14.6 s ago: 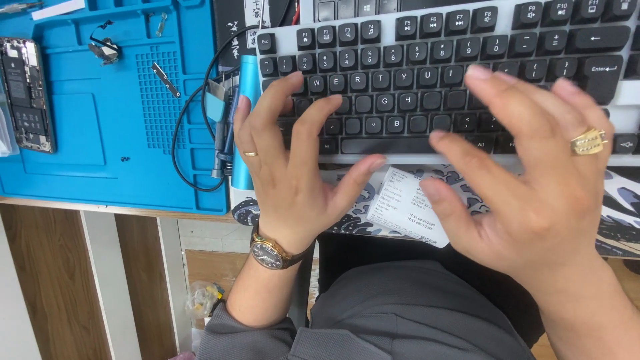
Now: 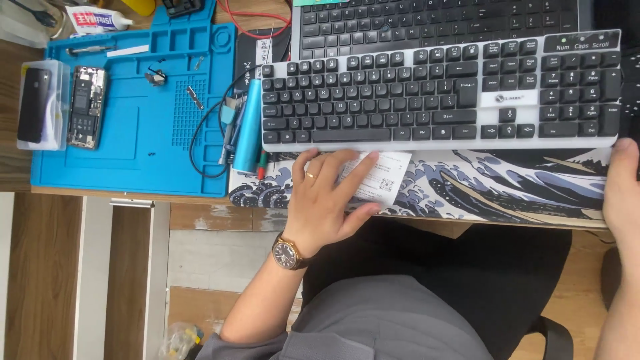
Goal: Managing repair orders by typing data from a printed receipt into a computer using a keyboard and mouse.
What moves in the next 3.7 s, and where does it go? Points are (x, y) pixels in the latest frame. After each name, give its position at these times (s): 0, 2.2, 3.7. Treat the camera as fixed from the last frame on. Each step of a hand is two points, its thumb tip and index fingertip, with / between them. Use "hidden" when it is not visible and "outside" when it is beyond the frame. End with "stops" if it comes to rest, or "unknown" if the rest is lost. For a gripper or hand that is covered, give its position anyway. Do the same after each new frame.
black computer mouse: (635, 135) hidden outside
left hand: (378, 206)/(373, 155) (366, 120)/(360, 80) (373, 113)/(372, 76)

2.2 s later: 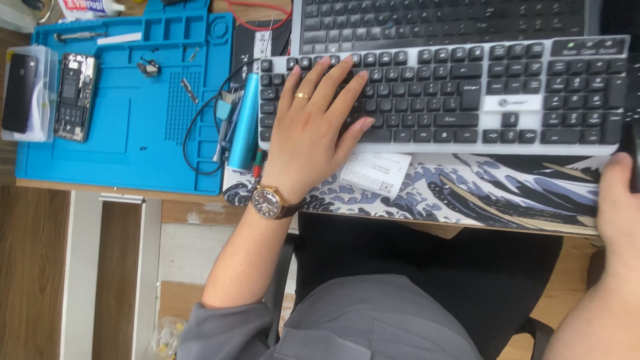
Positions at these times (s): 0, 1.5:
left hand: (370, 117)/(364, 75) (377, 111)/(377, 72)

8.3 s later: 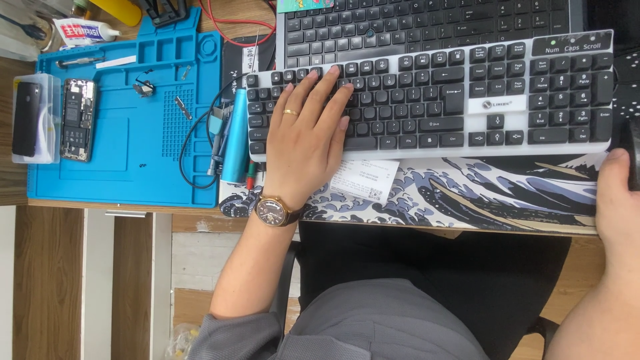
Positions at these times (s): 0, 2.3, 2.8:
black computer mouse: (631, 153) (638, 150) outside
right hand: (621, 148)/(617, 162) (621, 148)/outside (628, 147)/outside

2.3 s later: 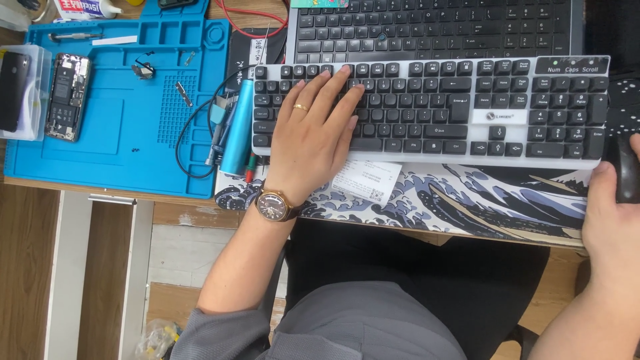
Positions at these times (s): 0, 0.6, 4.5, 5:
black computer mouse: (625, 168) (639, 168) hidden hidden
right hand: (610, 165)/(637, 140) (618, 164)/outside unknown

